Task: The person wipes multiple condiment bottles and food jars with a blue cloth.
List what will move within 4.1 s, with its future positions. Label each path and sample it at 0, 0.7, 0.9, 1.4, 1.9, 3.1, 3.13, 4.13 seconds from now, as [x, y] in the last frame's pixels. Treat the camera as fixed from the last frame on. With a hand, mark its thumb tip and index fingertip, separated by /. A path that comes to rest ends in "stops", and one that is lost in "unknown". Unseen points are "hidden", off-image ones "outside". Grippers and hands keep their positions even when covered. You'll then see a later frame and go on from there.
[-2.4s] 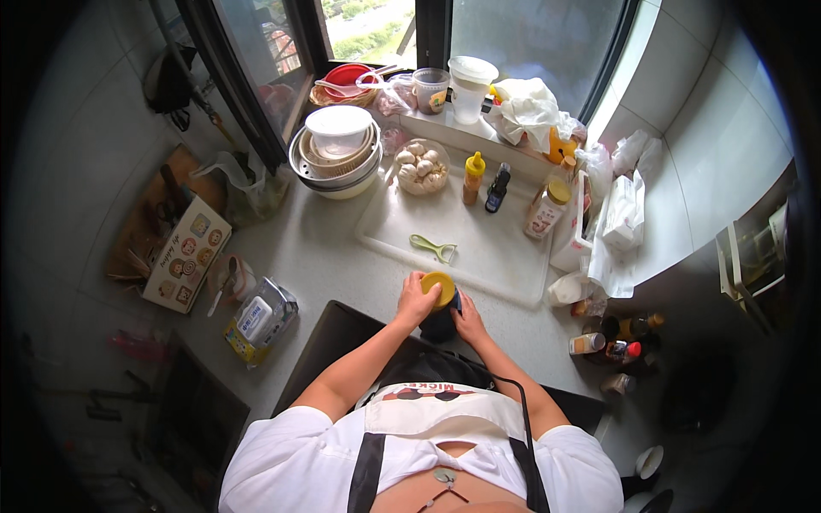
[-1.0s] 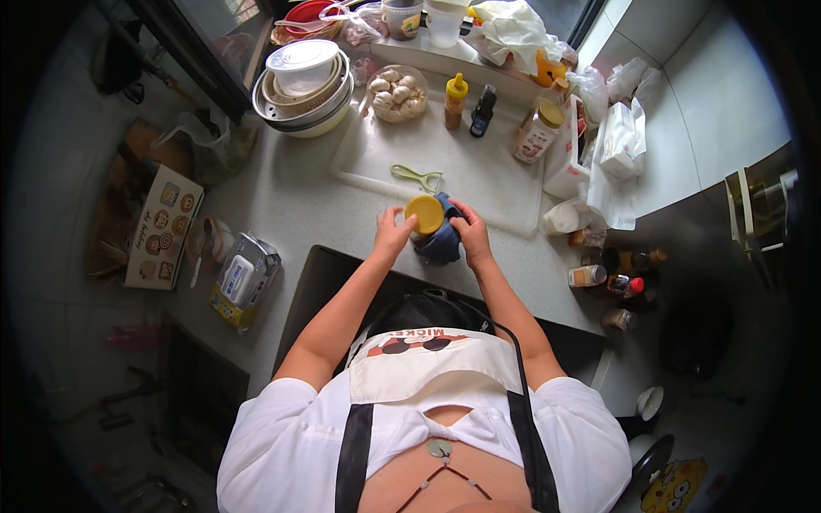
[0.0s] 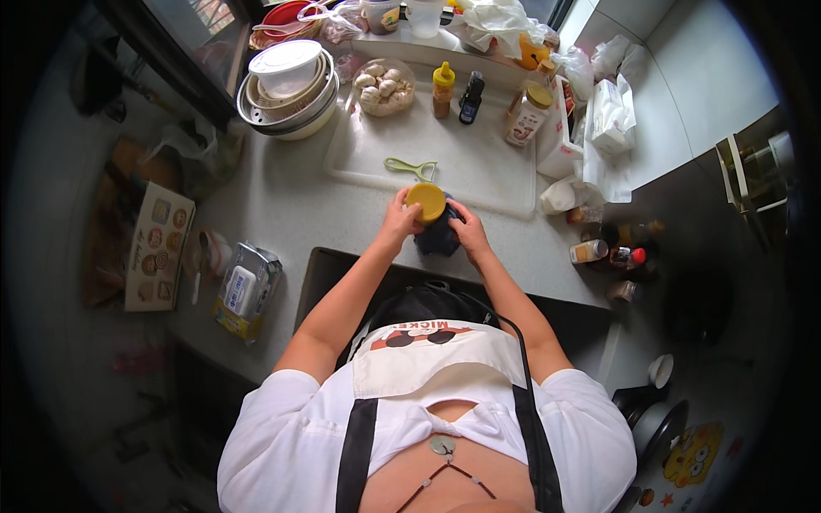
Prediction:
small jar with yellow lid: [425, 205] [426, 207] [425, 209] [422, 213] [498, 232] [623, 293] [623, 293] [632, 286]
blue cloth: [439, 232] [434, 237] [434, 242] [441, 239] [498, 267] [600, 319] stops
left hand: [420, 205]/[415, 194] [429, 227]/[430, 181] [433, 229]/[428, 181] [428, 228]/[422, 185] [486, 243]/[487, 197] [602, 303]/[622, 276] [603, 303]/[622, 276] [601, 288]/[612, 276]
right hand: [448, 222]/[445, 204] [449, 226]/[449, 204] [450, 244]/[448, 218] [454, 231]/[454, 215] [506, 255]/[492, 238] [609, 306]/[611, 289] [609, 307]/[612, 290] [599, 319]/[591, 300]

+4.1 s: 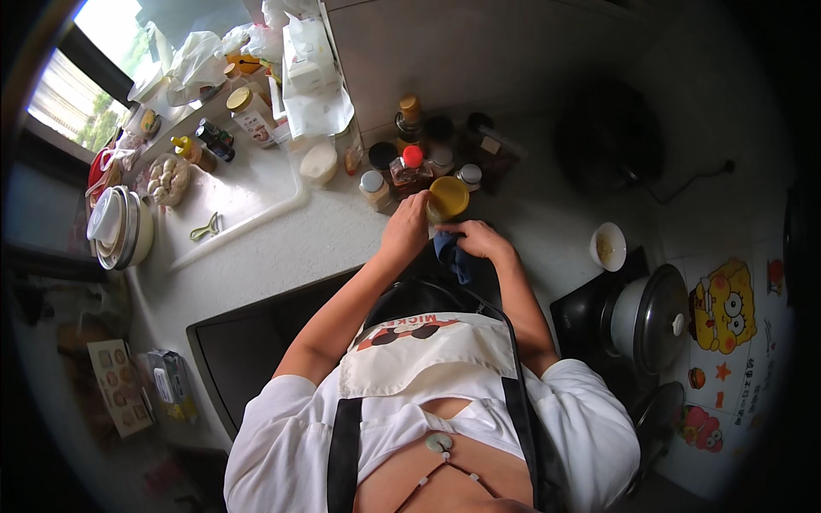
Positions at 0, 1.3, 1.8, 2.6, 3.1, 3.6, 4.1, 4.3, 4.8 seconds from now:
blue cloth: [453, 253] [416, 247] [292, 232] [278, 233] stops
large clear jar with gold lid: [251, 117] [251, 117] [251, 117] [261, 117] [232, 163] [215, 254] [203, 263] stops
clear bottle of amber liquid with orange cap: [208, 105] [208, 105] [208, 105] [208, 105] [208, 105] [208, 105] [208, 105] [208, 105] [233, 108]
left hand: [423, 214]/[428, 194] [326, 232]/[330, 219] [241, 253]/[241, 244] [213, 248]/[211, 237] [224, 255]/[217, 242] [234, 266]/[203, 240] [215, 267]/[186, 254] stops
right hand: [463, 243]/[439, 230] [433, 230]/[424, 221] [313, 213]/[306, 199] [252, 112]/[265, 76] [227, 170]/[225, 127] [209, 272]/[195, 229] [237, 149]/[237, 137] [254, 111]/[256, 100] [251, 85]/[243, 62]

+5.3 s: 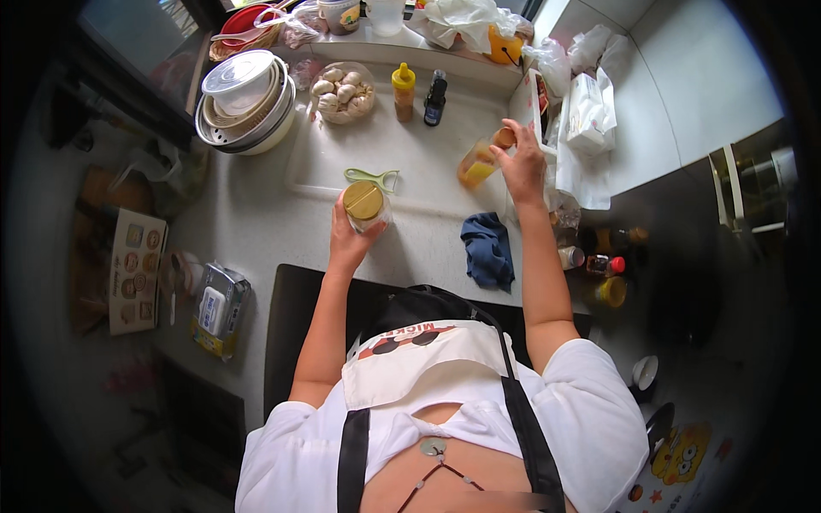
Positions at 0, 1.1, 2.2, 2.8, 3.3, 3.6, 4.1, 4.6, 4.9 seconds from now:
blue cloth: [488, 250] [466, 234] [408, 219] [435, 253] [415, 247] [424, 221] [415, 249] [408, 226] [409, 242]
large clear jar with gold lid: [366, 206] [396, 227] [396, 224] [399, 225] [393, 227] [390, 224] [380, 222] stops
clear bottle of amber liquid with orange cap: [484, 159] [469, 174] stops
left hand: [383, 225]/[351, 189] [402, 248]/[384, 207] [398, 246]/[389, 208] [399, 245]/[386, 202] [389, 246]/[380, 194] [377, 238]/[360, 201] [371, 206]/[359, 194] [378, 208]/[366, 204] [373, 209]/[373, 200]
right hand: [494, 148]/[505, 124] [476, 235]/[489, 227] [402, 195]/[413, 183] [440, 236]/[445, 225] [421, 228]/[422, 215] [430, 209]/[428, 196] [417, 236]/[413, 223] [411, 214]/[407, 198] [413, 231]/[413, 216]

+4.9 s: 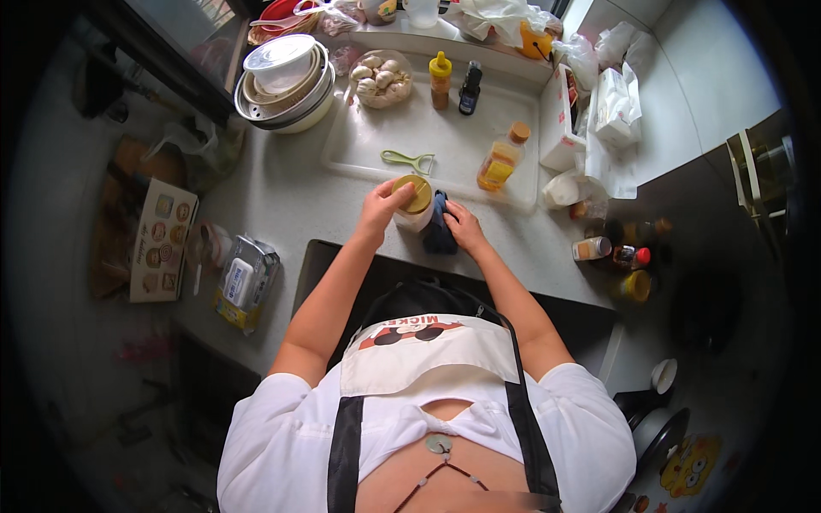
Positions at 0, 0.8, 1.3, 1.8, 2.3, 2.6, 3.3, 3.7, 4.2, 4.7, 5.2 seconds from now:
blue cloth: [440, 226] [438, 233] [435, 184] [438, 239] [435, 214] [441, 224] [438, 223] [456, 205] [443, 221] [445, 226] [442, 233]
left hand: [409, 186]/[408, 180] [417, 181]/[405, 158] [407, 203]/[398, 206] [407, 190]/[387, 183] [406, 178]/[407, 177] [404, 180]/[398, 172] [395, 188]/[382, 183] [403, 168]/[402, 159] [402, 181]/[387, 176] [405, 180]/[412, 171] [421, 225]/[418, 178]
right hand: [445, 215]/[445, 201] [445, 216]/[444, 203] [443, 179]/[436, 166] [444, 226]/[439, 214] [444, 196]/[440, 182] [448, 204]/[444, 192] [442, 200]/[438, 185] [460, 191]/[455, 180] [443, 192]/[437, 180] [444, 202]/[436, 192] [445, 222]/[440, 207]

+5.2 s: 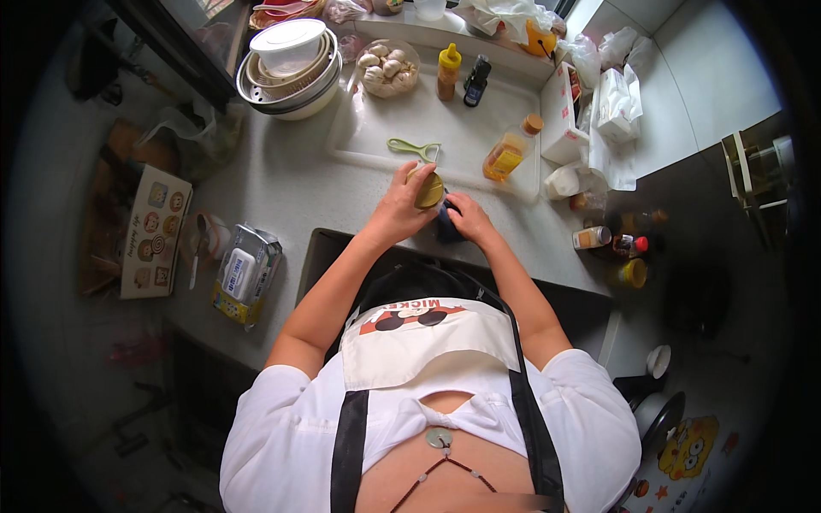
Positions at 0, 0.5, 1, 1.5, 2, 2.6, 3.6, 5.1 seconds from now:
blue cloth: [448, 222] [476, 219] [453, 224] [446, 222] [465, 213] [477, 220] [552, 239] [472, 188]
large clear jar with gold lid: [427, 194] [415, 194] [409, 188] [384, 175] [284, 176] [269, 177] stops
clear bottle of amber liquid with orange cap: [511, 150] [511, 150] [511, 150] [511, 150] [511, 150] [511, 150] [507, 150] [449, 193]
left hand: [435, 212]/[433, 165] [414, 214]/[421, 165] [401, 203]/[388, 153] [373, 184]/[349, 139] [289, 181]/[267, 149] [275, 175]/[244, 146] [506, 162]/[504, 130] [449, 205]/[449, 174]
right hand: [450, 211]/[445, 196] [481, 215]/[484, 200] [458, 214]/[459, 201] [455, 206]/[442, 195] [479, 206]/[470, 191] [489, 213]/[483, 198] [565, 236]/[559, 221] [473, 161]/[474, 153]

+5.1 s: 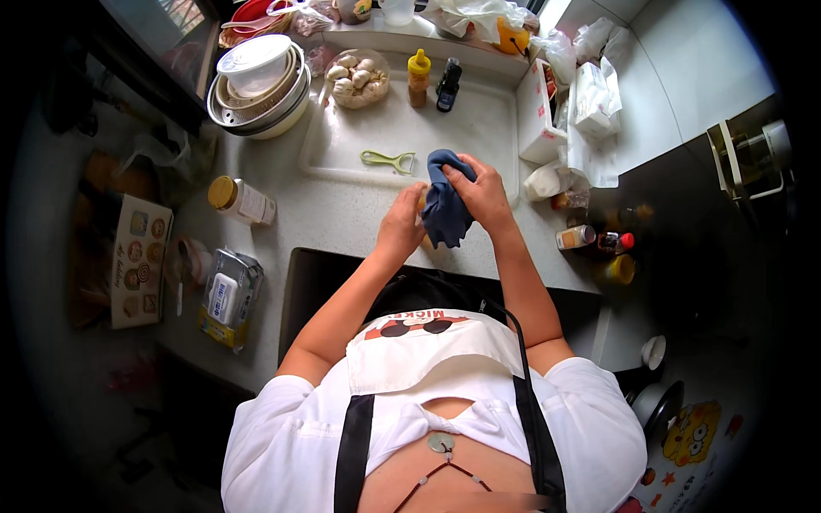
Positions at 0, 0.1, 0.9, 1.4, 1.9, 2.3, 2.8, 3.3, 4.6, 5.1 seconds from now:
blue cloth: [446, 199] [453, 212] [447, 211] [454, 201] [436, 222] [439, 228] [453, 211] [457, 212] [443, 225] [454, 243]
left hand: [425, 216]/[424, 185] [430, 218]/[424, 185] [417, 223]/[416, 170] [401, 205]/[397, 193] [420, 198]/[426, 192] [418, 197]/[421, 184] [430, 190]/[420, 153] [427, 185]/[409, 162] [428, 189]/[429, 189] [425, 167]/[427, 160]
right hand: [446, 171]/[447, 163] [458, 181]/[459, 173] [451, 208]/[444, 187] [458, 199]/[452, 181] [439, 216]/[435, 194] [442, 213]/[441, 198] [460, 207]/[458, 185] [463, 202]/[464, 186] [446, 209]/[443, 192] [454, 226]/[451, 220]

